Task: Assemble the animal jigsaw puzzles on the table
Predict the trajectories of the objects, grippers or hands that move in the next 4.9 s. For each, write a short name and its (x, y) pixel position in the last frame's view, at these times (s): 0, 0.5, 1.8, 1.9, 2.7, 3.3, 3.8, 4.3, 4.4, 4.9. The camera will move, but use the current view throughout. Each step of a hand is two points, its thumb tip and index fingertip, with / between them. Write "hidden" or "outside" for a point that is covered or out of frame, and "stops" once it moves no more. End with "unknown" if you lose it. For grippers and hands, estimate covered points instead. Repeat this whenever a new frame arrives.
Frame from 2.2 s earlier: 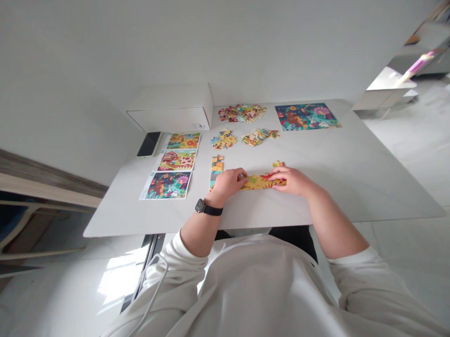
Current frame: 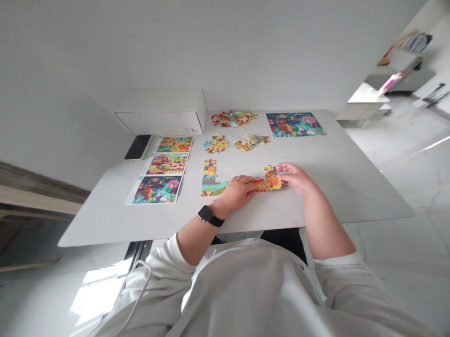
left hand: (254, 192)/(260, 190) (254, 192)/(261, 190) (262, 196)/(264, 187) (262, 196)/(264, 187) (261, 196)/(264, 186) (261, 197)/(264, 187) (260, 195)/(264, 187) (261, 197)/(265, 187) (260, 194)/(265, 184) (231, 156)/(223, 166)
right hand: (276, 176)/(275, 168) (275, 178)/(272, 167) (271, 172)/(271, 169) (271, 174)/(272, 171) (270, 174)/(270, 170) (266, 176)/(271, 171) (267, 176)/(271, 171) (267, 174)/(271, 169) (268, 171)/(271, 168) (271, 166)/(271, 167)

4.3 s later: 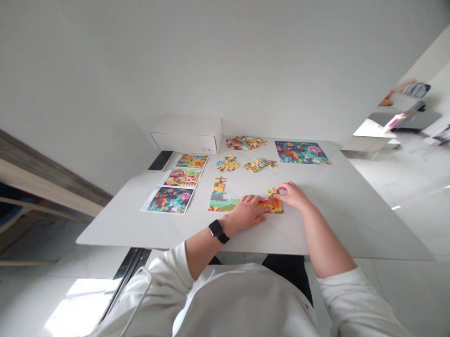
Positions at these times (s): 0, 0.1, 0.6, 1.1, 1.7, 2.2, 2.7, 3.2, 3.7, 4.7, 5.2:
yellow and green patterned puzzle piece: hidden hidden hidden hidden (273, 164) (273, 163) (276, 167) (276, 171) (276, 175) (276, 176) (273, 182)
left hand: (266, 218)/(271, 209) (265, 215)/(271, 206) (241, 176)/(233, 184) (235, 179)/(227, 187) (230, 177)/(231, 174) (232, 180)/(234, 175) (234, 181)/(236, 175) (239, 184)/(242, 182) (248, 192)/(250, 190) (272, 205)/(274, 190) (271, 212)/(271, 196)
right hand: (273, 196)/(277, 191) (274, 193)/(277, 190) (277, 189)/(277, 190) (278, 188)/(278, 188) (282, 185)/(281, 184) (274, 164)/(273, 160) (277, 170)/(279, 168) (277, 172)/(280, 176) (277, 175)/(281, 177) (276, 178)/(278, 173) (273, 183)/(273, 179)

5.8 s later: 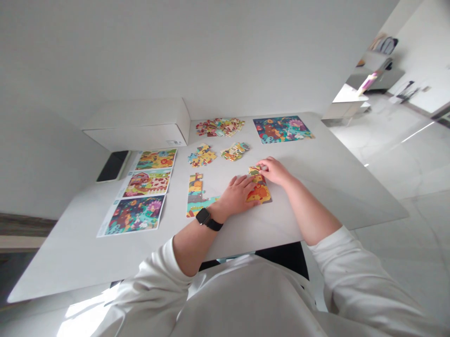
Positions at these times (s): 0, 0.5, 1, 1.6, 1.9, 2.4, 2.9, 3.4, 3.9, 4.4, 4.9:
cream, green and blue puzzle piece: hidden hidden hidden hidden hidden hidden hidden hidden (239, 152) (234, 149) (219, 150)
left hand: (259, 202)/(258, 185) (259, 202)/(258, 184) (260, 203)/(259, 183) (255, 184)/(249, 192) (254, 186)/(244, 199) (249, 182)/(240, 196) (250, 184)/(241, 197) (252, 186)/(243, 197) (252, 185)/(244, 197) (230, 162)/(228, 169) (219, 158)/(214, 161)
right hand: (260, 171)/(255, 167) (259, 173)/(256, 167) (259, 175)/(256, 168) (260, 167)/(259, 162) (256, 142)/(255, 135) (241, 156)/(236, 149) (243, 158)/(239, 152) (242, 157)/(240, 152) (240, 160)/(234, 152) (238, 155)/(232, 144) (224, 157)/(217, 142)

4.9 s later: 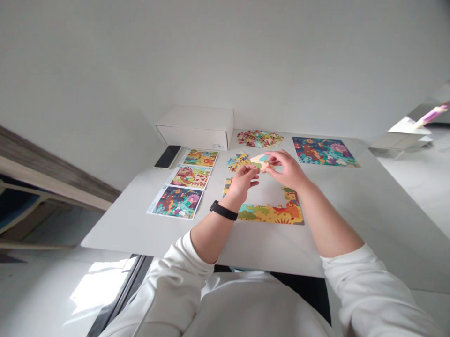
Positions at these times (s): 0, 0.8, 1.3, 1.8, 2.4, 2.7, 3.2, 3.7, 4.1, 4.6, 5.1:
partly assembled yellow animal puzzle: (262, 213) (262, 213) (261, 212) (261, 223) stops
cream, green and blue puzzle piece: (262, 161) (280, 168) (280, 175) (279, 185) (279, 172) (274, 173) (270, 183) stops
left hand: (261, 169)/(254, 170) (273, 209)/(270, 198) (269, 224)/(271, 207) (269, 238)/(273, 218) (269, 195)/(266, 191) (268, 181)/(265, 182) (261, 185)/(262, 186) (270, 198)/(272, 192) stops
right hand: (266, 168)/(262, 154) (279, 168)/(283, 169) (278, 176)/(284, 177) (275, 185)/(282, 183) (277, 170)/(282, 171) (276, 171)/(279, 171) (270, 179)/(273, 177) (272, 180)/(270, 179) (272, 186)/(270, 180) (272, 184)/(271, 180) (265, 164)/(265, 159)

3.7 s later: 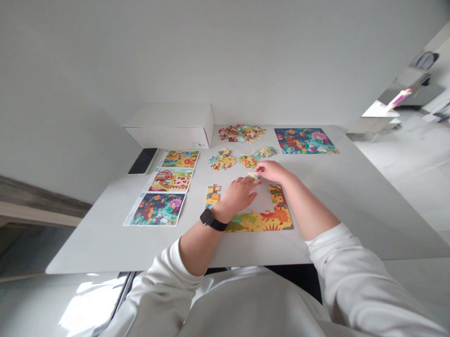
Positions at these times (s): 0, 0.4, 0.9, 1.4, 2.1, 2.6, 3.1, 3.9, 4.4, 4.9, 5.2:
green and cream puzzle piece: hidden hidden hidden (250, 157) (238, 143) (255, 135) (259, 173) (266, 171) (281, 164) (276, 177) (276, 178)
left hand: (256, 193)/(258, 186) (255, 195)/(257, 188) (255, 196)/(256, 189) (256, 197)/(257, 189) (257, 197)/(256, 192) (257, 199)/(259, 189) (258, 175)/(255, 180) (258, 174)/(255, 178) (264, 192)/(268, 188) (273, 214)/(277, 202) (273, 214)/(277, 203)
right hand: (257, 174)/(255, 174) (258, 180)/(256, 175) (258, 178)/(256, 174) (249, 159)/(249, 154) (238, 149)/(236, 136) (257, 133)/(257, 125) (258, 178)/(256, 161) (267, 169)/(269, 167) (280, 164)/(281, 160) (275, 177)/(275, 171) (275, 178)/(274, 173)

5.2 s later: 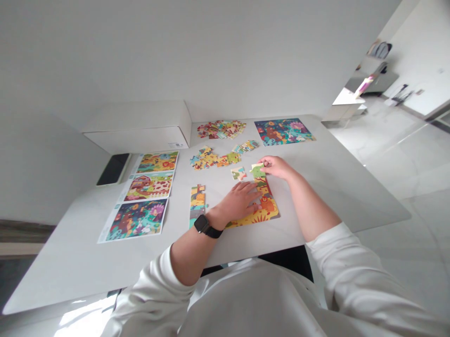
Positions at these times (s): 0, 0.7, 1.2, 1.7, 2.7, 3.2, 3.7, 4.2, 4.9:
light blue and green puzzle piece: (234, 158) (234, 158) (234, 158) (234, 158) (234, 158) (235, 157) (243, 154) (252, 158) (244, 171)
left hand: (260, 206)/(263, 195) (259, 206)/(263, 195) (259, 206)/(263, 195) (247, 191)/(246, 178) (243, 190)/(241, 184) (246, 182)/(242, 190) (245, 178)/(239, 192) (230, 164)/(229, 166) (241, 170)/(236, 173)
right hand: (259, 171)/(257, 166) (259, 172)/(255, 167) (258, 175)/(255, 168) (258, 175)/(255, 168) (258, 172)/(256, 167) (238, 163)/(234, 157) (245, 163)/(244, 151) (256, 158)/(249, 165) (245, 171)/(245, 169)

